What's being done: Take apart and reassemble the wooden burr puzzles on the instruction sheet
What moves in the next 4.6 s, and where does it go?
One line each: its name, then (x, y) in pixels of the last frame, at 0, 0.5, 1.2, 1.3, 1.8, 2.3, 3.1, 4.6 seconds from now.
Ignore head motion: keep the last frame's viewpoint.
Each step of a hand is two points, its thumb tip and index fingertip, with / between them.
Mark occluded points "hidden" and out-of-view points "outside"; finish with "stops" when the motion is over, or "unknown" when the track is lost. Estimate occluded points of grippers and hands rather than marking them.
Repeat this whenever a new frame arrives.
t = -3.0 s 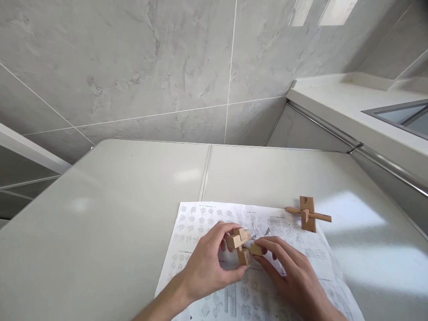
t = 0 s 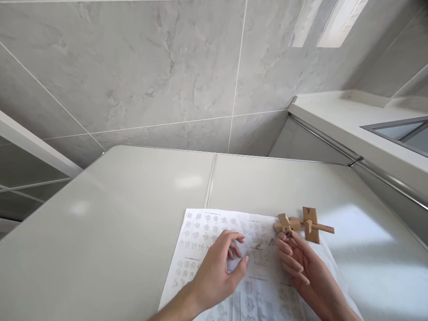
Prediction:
left hand: (247, 258)/(248, 243) (248, 262)/(252, 267) (248, 268)/(251, 275) (248, 268)/(252, 275) (248, 268)/(252, 275) (248, 268)/(250, 275) (247, 262)/(250, 273) (246, 260)/(254, 260)
right hand: (289, 230)/(284, 243) (268, 244)/(269, 257) (269, 242)/(269, 251) (269, 242)/(269, 251) (270, 241)/(269, 251) (269, 241)/(268, 251) (270, 236)/(271, 249) (334, 234)/(326, 246)

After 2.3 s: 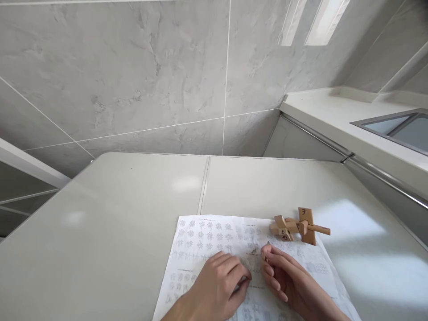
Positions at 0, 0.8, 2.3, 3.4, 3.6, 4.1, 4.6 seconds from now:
brown flat wooden cross puzzle: (306, 226) (306, 226) (304, 222) (240, 263) (241, 260) (243, 259) (245, 268)
left hand: (245, 278)/(247, 287) (243, 273)/(247, 285) (242, 271)/(250, 270) (256, 305)/(246, 238) (257, 298)/(244, 234) (257, 292)/(247, 247) (257, 314)/(241, 238)
right hand: (264, 250)/(265, 260) (266, 244)/(267, 257) (330, 240)/(322, 253) (258, 256)/(250, 262) (260, 255)/(251, 261) (265, 265)/(254, 259) (273, 278)/(260, 272)

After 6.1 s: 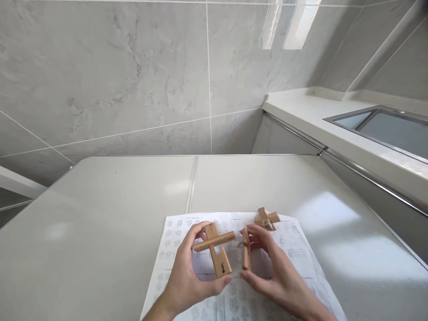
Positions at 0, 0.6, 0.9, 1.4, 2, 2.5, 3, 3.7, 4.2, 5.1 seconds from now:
brown flat wooden cross puzzle: (217, 249) (229, 265) (237, 278) (240, 280) (226, 267) (223, 266) (224, 268) (217, 254) (217, 265) (222, 257)
brown C-notched wooden slat: (246, 249) (238, 259) (234, 264) (234, 264) (234, 264) (234, 264) (234, 264) (234, 264) (234, 264) (213, 256)
brown slotted wooden slat: hidden hidden hidden hidden hidden hidden hidden (248, 239) (254, 271) hidden
left hand: (229, 275)/(211, 226) (243, 304)/(230, 241) outside/(233, 248) outside/(238, 250) (234, 261)/(226, 265) (230, 259)/(222, 264) (234, 260)/(230, 250) (224, 248)/(223, 248) (218, 246)/(215, 258) (231, 275)/(233, 236)
right hand: (243, 267)/(246, 229) (246, 263)/(238, 252) (248, 257)/(246, 263) (250, 251)/(247, 255) (250, 262)/(245, 265) (250, 262)/(246, 269) (248, 261)/(249, 274) (262, 237)/(261, 248) (246, 244)/(256, 262) (243, 259)/(237, 258)

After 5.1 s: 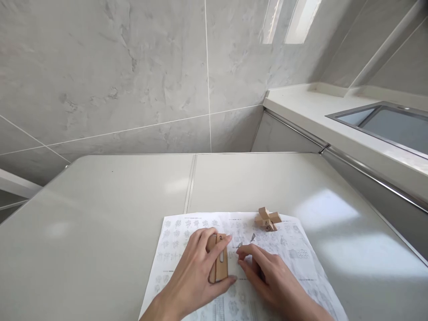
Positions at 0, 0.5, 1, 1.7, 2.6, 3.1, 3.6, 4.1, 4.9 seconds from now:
light wooden burr puzzle: (267, 219) (267, 219) (267, 219) (267, 219) (265, 219) (255, 229) (246, 235) (229, 264) (233, 286)
brown flat wooden cross puzzle: (221, 259) (184, 227) (180, 226) stops
brown C-notched wooden slat: (212, 259) (191, 245) (171, 232) stops
left hand: (231, 277)/(233, 237) (193, 227)/(187, 209) (220, 260)/(223, 265) (221, 264)/(225, 269) (221, 265)/(225, 268) (222, 264)/(226, 266) (223, 265)/(226, 263) (240, 287)/(236, 254) outside/(242, 266)
right hand: (243, 261)/(237, 260) (244, 261)/(237, 264) (241, 263)/(237, 270) (264, 238)/(265, 221) (261, 232)/(261, 218) (261, 238)/(255, 237) (254, 242)/(251, 240) (237, 277)/(235, 271) (232, 287)/(240, 299)

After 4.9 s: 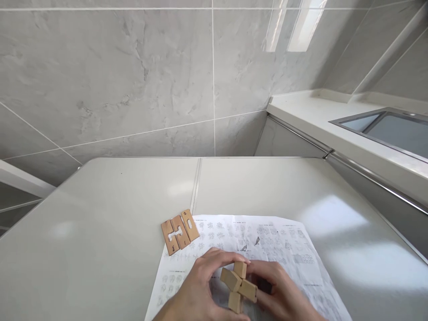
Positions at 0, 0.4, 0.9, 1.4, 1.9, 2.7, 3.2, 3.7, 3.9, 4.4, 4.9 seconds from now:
light wooden burr puzzle: (239, 285) (239, 278) (230, 259) (226, 257) (218, 252) (225, 273) (208, 277) (168, 281) stops
light notched wooden bar: hidden hidden (228, 253) (244, 247) (253, 237) (240, 263) (221, 271) (184, 275) stops
light notched wooden bar: hidden hidden (248, 271) (245, 266) (245, 266) (236, 276) (215, 276) (175, 279) stops
left hand: outside/(248, 265) outside/(242, 258) (242, 280)/(234, 247) (243, 276)/(226, 240) (234, 261)/(222, 235) (235, 307)/(242, 252) (219, 273)/(232, 268) (176, 283)/(183, 257) (156, 219)/(156, 208) (155, 207)/(156, 200) (156, 208)/(157, 201)
right hand: (238, 287)/(246, 299) (243, 275)/(241, 275) (238, 277)/(233, 259) (250, 253)/(242, 261) (256, 246)/(265, 260) (246, 266)/(249, 274) (246, 268)/(240, 273) (245, 265)/(241, 275) (245, 265)/(241, 275) (243, 264)/(244, 277) (243, 266)/(244, 279)

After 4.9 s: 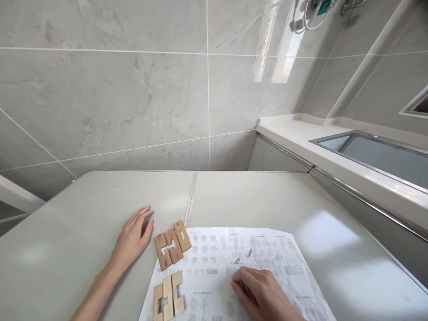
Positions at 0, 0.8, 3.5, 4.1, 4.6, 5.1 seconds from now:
brown flat wooden cross puzzle: (182, 236) (182, 236) (181, 229) (182, 231) (183, 228) (184, 227)
left hand: (152, 222)/(153, 214) (152, 223)/(154, 215) (180, 246)/(185, 223) (182, 244)/(182, 217) (182, 238)/(180, 216) (182, 235)/(179, 213)

